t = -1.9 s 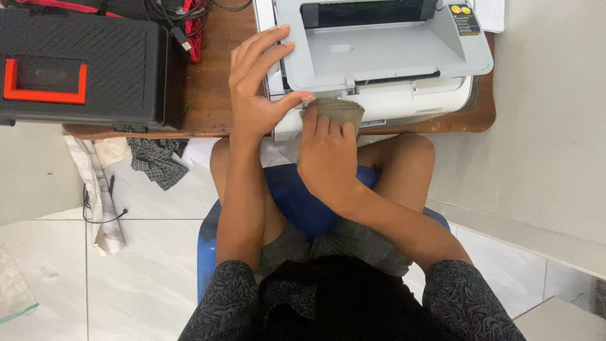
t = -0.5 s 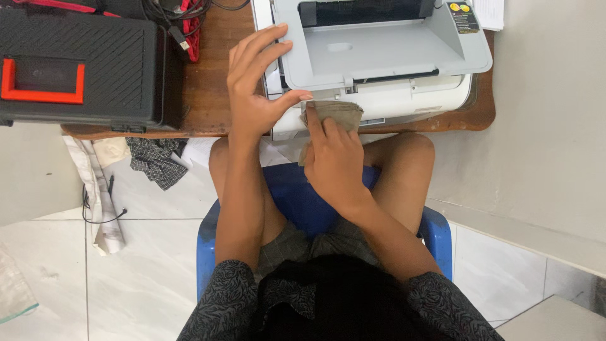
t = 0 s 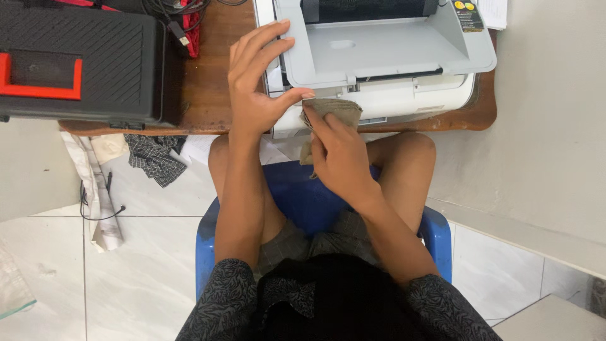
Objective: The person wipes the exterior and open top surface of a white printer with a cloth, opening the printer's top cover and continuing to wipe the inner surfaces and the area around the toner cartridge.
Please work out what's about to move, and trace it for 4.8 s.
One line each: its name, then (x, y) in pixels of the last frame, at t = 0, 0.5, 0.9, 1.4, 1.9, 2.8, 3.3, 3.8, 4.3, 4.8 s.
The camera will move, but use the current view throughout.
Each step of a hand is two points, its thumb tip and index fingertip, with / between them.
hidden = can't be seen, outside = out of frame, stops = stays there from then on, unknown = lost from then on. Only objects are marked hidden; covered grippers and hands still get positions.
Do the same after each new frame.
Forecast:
olive-brown cleaning cloth: (333, 116) (337, 114) (337, 115) (334, 121) (333, 122) (351, 122) (346, 118) (339, 110) (329, 114) (331, 117)
right hand: (313, 136)/(306, 103) (321, 137)/(308, 101) (319, 143)/(316, 100) (309, 154)/(316, 106) (310, 148)/(316, 106) (337, 133)/(345, 97) (325, 132)/(343, 102) (309, 142)/(321, 101) (312, 136)/(318, 104) (316, 130)/(327, 106)

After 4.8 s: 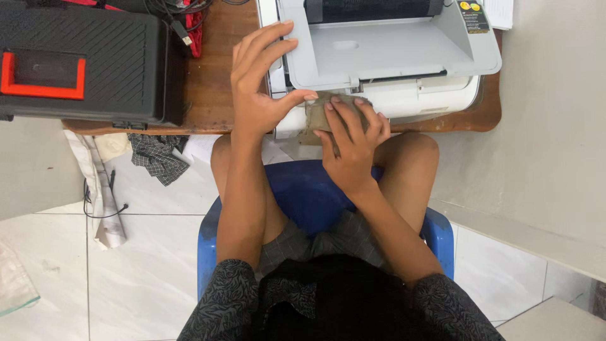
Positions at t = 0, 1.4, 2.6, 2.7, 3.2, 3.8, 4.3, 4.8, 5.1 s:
olive-brown cleaning cloth: (333, 116) (358, 116) (401, 108) (399, 108) (357, 114) (420, 109) (439, 109) (411, 112) (403, 110)
right hand: (318, 128)/(330, 104) (339, 130)/(363, 102) (386, 110)/(415, 85) (384, 112)/(411, 86) (330, 133)/(357, 100) (408, 104)/(429, 79) (442, 102)/(463, 78) (390, 119)/(421, 92) (381, 119)/(408, 92)

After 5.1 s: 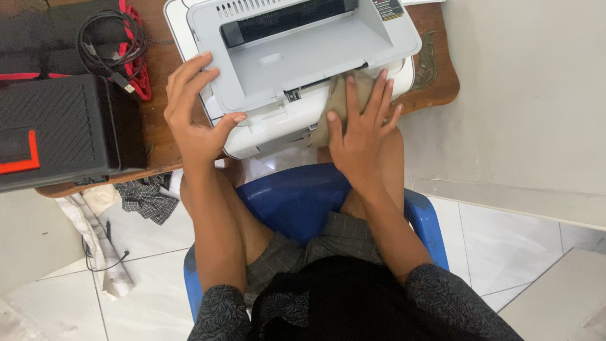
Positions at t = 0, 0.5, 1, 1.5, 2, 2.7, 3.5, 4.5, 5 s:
olive-brown cleaning cloth: (348, 102) (343, 104) (345, 104) (344, 105) (334, 105) (336, 109) (353, 101) (350, 94) (308, 109)
right hand: (330, 115)/(349, 83) (329, 109)/(353, 76) (329, 111)/(352, 80) (331, 109)/(352, 80) (311, 117)/(329, 80) (312, 131)/(332, 92) (329, 121)/(359, 84) (323, 108)/(334, 77) (284, 129)/(288, 97)

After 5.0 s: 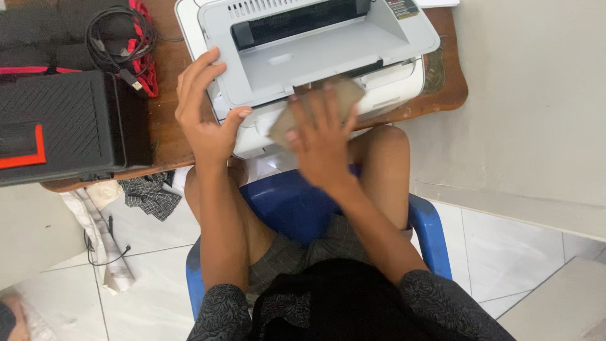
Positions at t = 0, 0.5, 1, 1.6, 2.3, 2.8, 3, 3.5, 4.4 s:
olive-brown cleaning cloth: (317, 110) (368, 97) (391, 80) (402, 76) (440, 101) (407, 50) (398, 24) outside (322, 44)
white printer with gray top cover: (305, 61) (311, 60) (314, 61) (318, 59) (322, 58) (312, 52) stops
left hand: (259, 106)/(222, 65) (260, 106)/(226, 66) (261, 106)/(226, 66) (268, 114)/(231, 70) (273, 117)/(240, 73) (240, 86)/(204, 45) (232, 83)/(197, 41) (202, 71)/(197, 40) (235, 84)/(194, 37)
right hand: (292, 129)/(297, 97) (342, 115)/(354, 83) (385, 78)/(398, 55) (412, 73)/(414, 40) (458, 98)/(461, 84) (406, 58)/(424, 23) (393, 30)/outside (245, 27)/outside (302, 60)/(322, 23)

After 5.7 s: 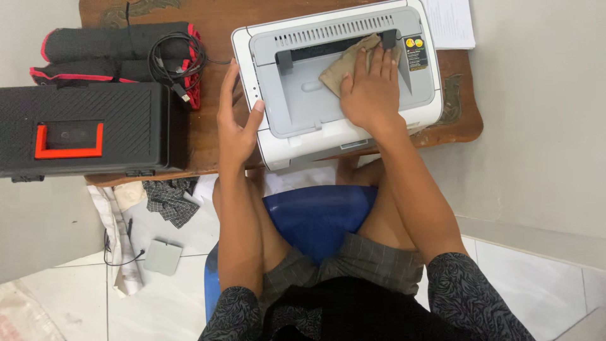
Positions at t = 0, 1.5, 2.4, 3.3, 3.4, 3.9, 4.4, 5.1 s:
olive-brown cleaning cloth: (356, 66) (304, 104) (257, 51) (345, 80) (344, 79) (315, 88) (354, 96) (364, 104)
left hand: (263, 105)/(237, 65) (259, 103)/(236, 66) (198, 110)/(221, 68) (256, 105)/(233, 67) (255, 105)/(233, 68) (276, 102)/(229, 69) (291, 109)/(234, 78) (287, 115)/(237, 75)
right hand: (347, 77)/(366, 49) (293, 115)/(296, 92) (238, 82)/(239, 37) (336, 103)/(334, 77) (325, 106)/(329, 76) (297, 123)/(303, 86) (328, 135)/(343, 88) (332, 139)/(353, 96)

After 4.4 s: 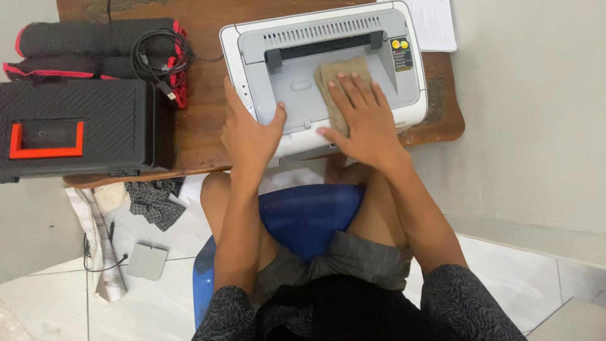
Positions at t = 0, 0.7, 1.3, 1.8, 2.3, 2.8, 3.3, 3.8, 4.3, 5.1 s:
olive-brown cleaning cloth: (345, 91) (354, 100) (299, 97) (309, 88) (332, 95) (345, 98) (306, 87) (305, 82) (316, 85) (335, 88)
white printer with gray top cover: (325, 81) (328, 86) (327, 86) (314, 87) (315, 85) (317, 86) (315, 84) (312, 83) (309, 84) (315, 86)
left hand: (282, 105)/(223, 74) (277, 111)/(226, 71) (272, 111)/(222, 70) (260, 102)/(223, 63) stops
right hand: (319, 131)/(333, 83) (323, 135)/(343, 91) (285, 133)/(288, 98) (293, 123)/(297, 93) (306, 121)/(319, 93) (325, 122)/(334, 93) (296, 119)/(294, 88) (292, 104)/(293, 91) (303, 110)/(298, 88) (310, 109)/(312, 79)

